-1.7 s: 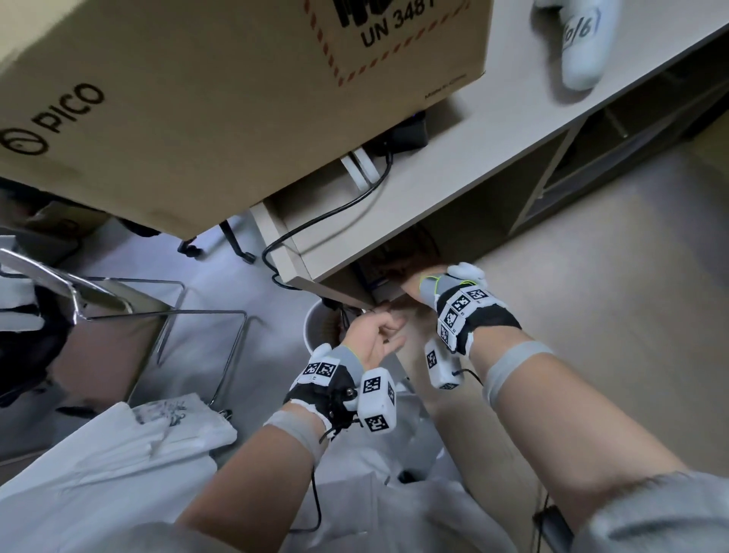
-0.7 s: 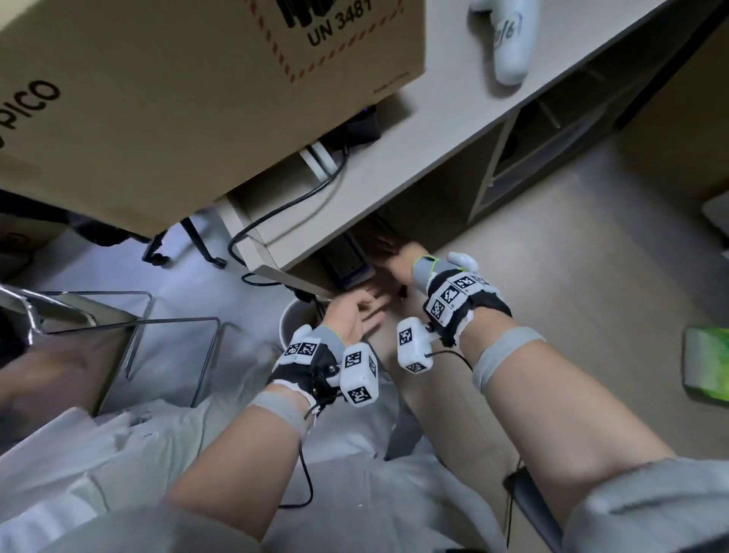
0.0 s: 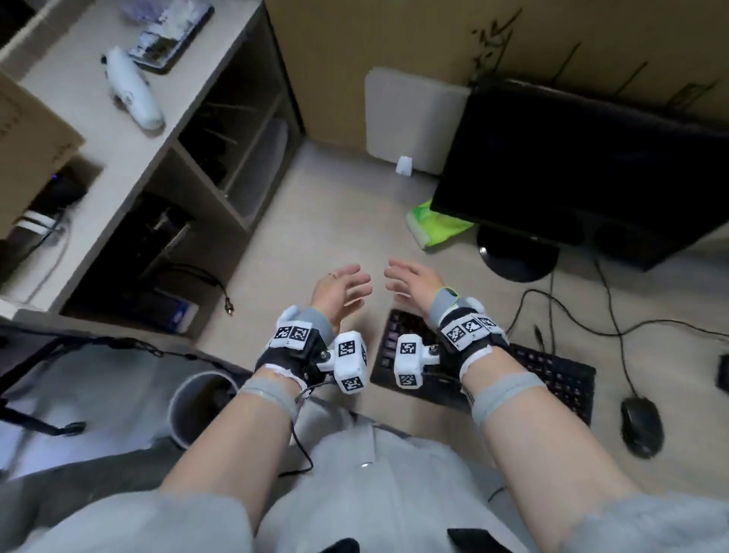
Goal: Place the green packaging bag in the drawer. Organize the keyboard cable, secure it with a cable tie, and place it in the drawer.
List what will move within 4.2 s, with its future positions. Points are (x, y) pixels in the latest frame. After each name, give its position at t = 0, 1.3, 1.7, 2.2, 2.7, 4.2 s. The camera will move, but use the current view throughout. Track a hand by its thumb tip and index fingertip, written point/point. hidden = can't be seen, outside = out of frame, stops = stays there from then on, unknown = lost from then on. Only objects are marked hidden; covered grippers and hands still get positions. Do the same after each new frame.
green tissue pack: (435, 225) (425, 225) (357, 240) (232, 247) (196, 228) (239, 252)
left hand: (356, 280)/(361, 268) (367, 247)/(369, 248) (358, 233)/(349, 243) (235, 256)/(238, 269) (221, 251)/(227, 244) (419, 330)/(390, 332)
right hand: (388, 270)/(386, 264) (430, 224)/(429, 246) (372, 254)/(373, 251) (286, 263)/(289, 264) (287, 257)/(287, 256) (546, 339)/(551, 332)

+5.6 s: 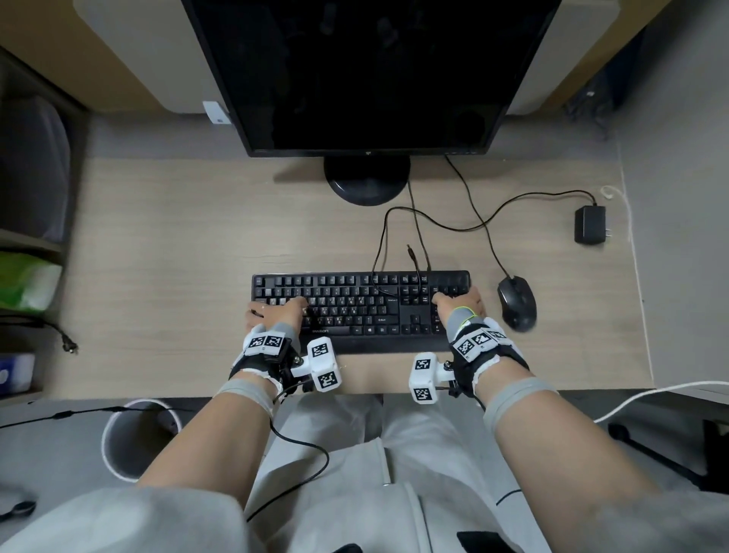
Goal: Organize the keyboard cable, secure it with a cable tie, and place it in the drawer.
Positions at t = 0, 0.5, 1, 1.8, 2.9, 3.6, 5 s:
black power adapter with cable: (590, 225) (590, 225) (590, 225) (602, 235) (602, 246) (384, 186) (363, 156)
left hand: (304, 302)/(249, 309) (306, 286)/(302, 282) (381, 262)/(388, 273) (355, 188)/(349, 213) (401, 131)/(409, 189) (384, 178)/(401, 206) (311, 84)/(337, 126)
right hand: (438, 299)/(476, 291) (407, 279)/(415, 270) (417, 259)/(421, 256) (417, 207)/(414, 233) (431, 137)/(451, 178) (404, 147)/(413, 162) (383, 155)/(375, 179)

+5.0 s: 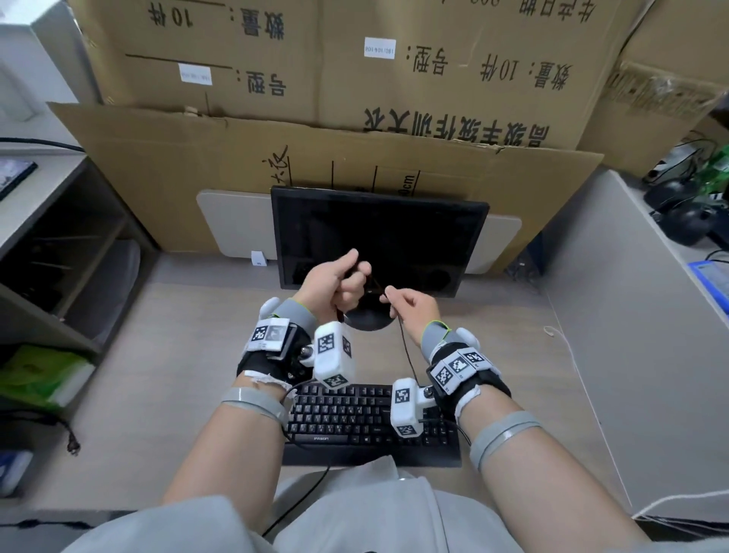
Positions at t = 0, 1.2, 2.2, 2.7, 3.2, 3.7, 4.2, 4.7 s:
black power adapter with cable: (370, 291) (347, 333) (383, 365) (424, 360) (440, 350) (443, 352) (443, 341) (402, 369)
left hand: (353, 249)/(366, 271) (341, 292)/(354, 316) (376, 314)/(369, 327) (382, 326)/(392, 327) (393, 314)/(414, 304) (424, 323)/(441, 316) (430, 310)/(436, 301) (399, 334)/(399, 344)
right hand: (389, 289)/(382, 303) (363, 316)/(349, 308) (388, 326)/(382, 331) (418, 326)/(414, 328) (426, 322)/(426, 326) (420, 313)/(425, 318) (423, 302)/(423, 300) (405, 301)/(416, 289)

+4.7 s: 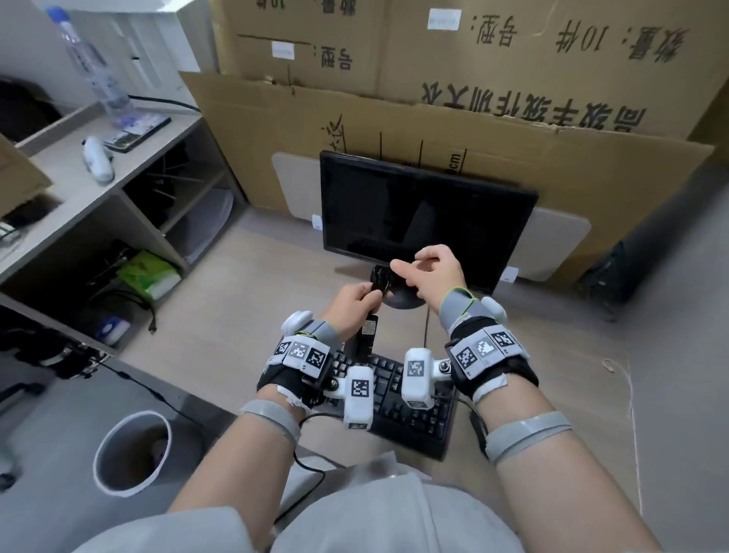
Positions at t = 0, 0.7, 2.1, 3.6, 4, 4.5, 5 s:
black power adapter with cable: (369, 323) (383, 330) (540, 337) (501, 344) (491, 343) stops
white cable tie: (615, 368) (615, 368) (621, 361) (560, 353) (555, 357) (542, 338) (514, 322)
left hand: (381, 293)/(384, 306) (407, 308)/(403, 319) (553, 315)/(560, 324) (514, 323)/(521, 331) (505, 322)/(512, 330) (514, 329)/(500, 299) (502, 317)/(502, 334)
right hand: (393, 263)/(412, 257) (413, 283)/(415, 317) (594, 359)/(597, 364) (548, 374)/(544, 364) (549, 375)/(551, 372) (542, 316)/(536, 321) (515, 299)/(517, 307)

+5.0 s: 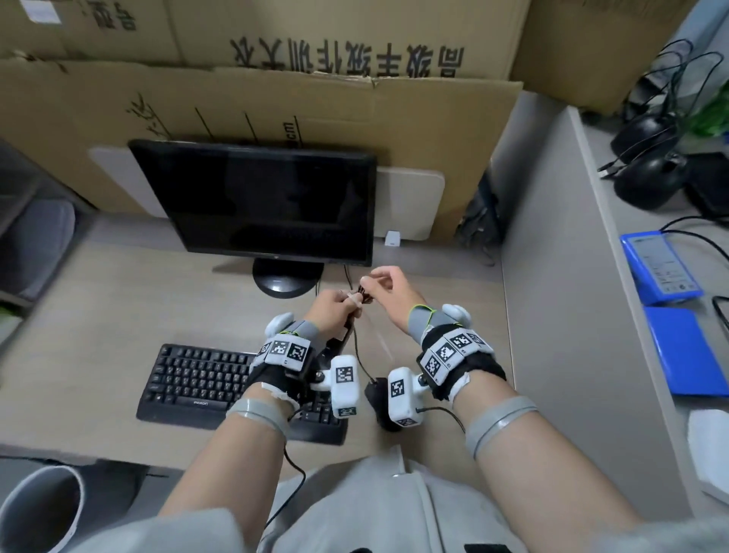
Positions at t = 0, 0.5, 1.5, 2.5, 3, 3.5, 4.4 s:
black power adapter with cable: (345, 327) (275, 314) (281, 306) (275, 309) (278, 307) (279, 306) (278, 313)
white cable tie: (364, 302) (297, 292) (274, 253) (287, 278) (292, 276) stops
left hand: (359, 296)/(357, 316) (279, 279)/(284, 300) (286, 270)/(289, 287) (286, 273)/(286, 292) (294, 272)/(289, 291) (293, 272)/(290, 291) (301, 279)/(292, 301)
right hand: (361, 278)/(367, 285) (294, 288)/(285, 295) (317, 268)/(308, 254) (292, 289)/(300, 300) (297, 289)/(306, 299) (300, 288)/(309, 299) (297, 283)/(308, 294)

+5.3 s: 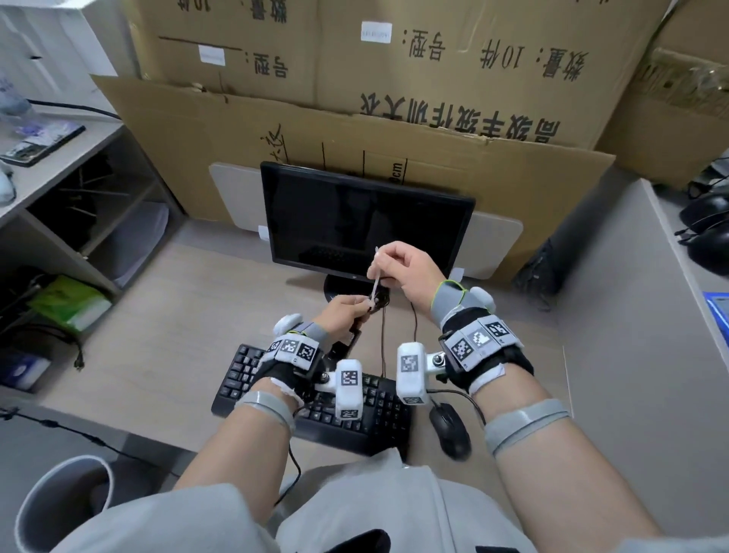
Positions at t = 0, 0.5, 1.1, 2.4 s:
black power adapter with cable: (351, 331) (258, 351) (189, 378) (125, 215)
white cable tie: (375, 285) (266, 306) (139, 340) (100, 180)
left hand: (367, 305)/(367, 315) (272, 310)/(268, 330) (166, 340)/(173, 339) (95, 223)/(108, 228)
right hand: (377, 256)/(374, 262) (268, 299)/(269, 306) (174, 330)/(184, 326) (117, 230)/(125, 236)

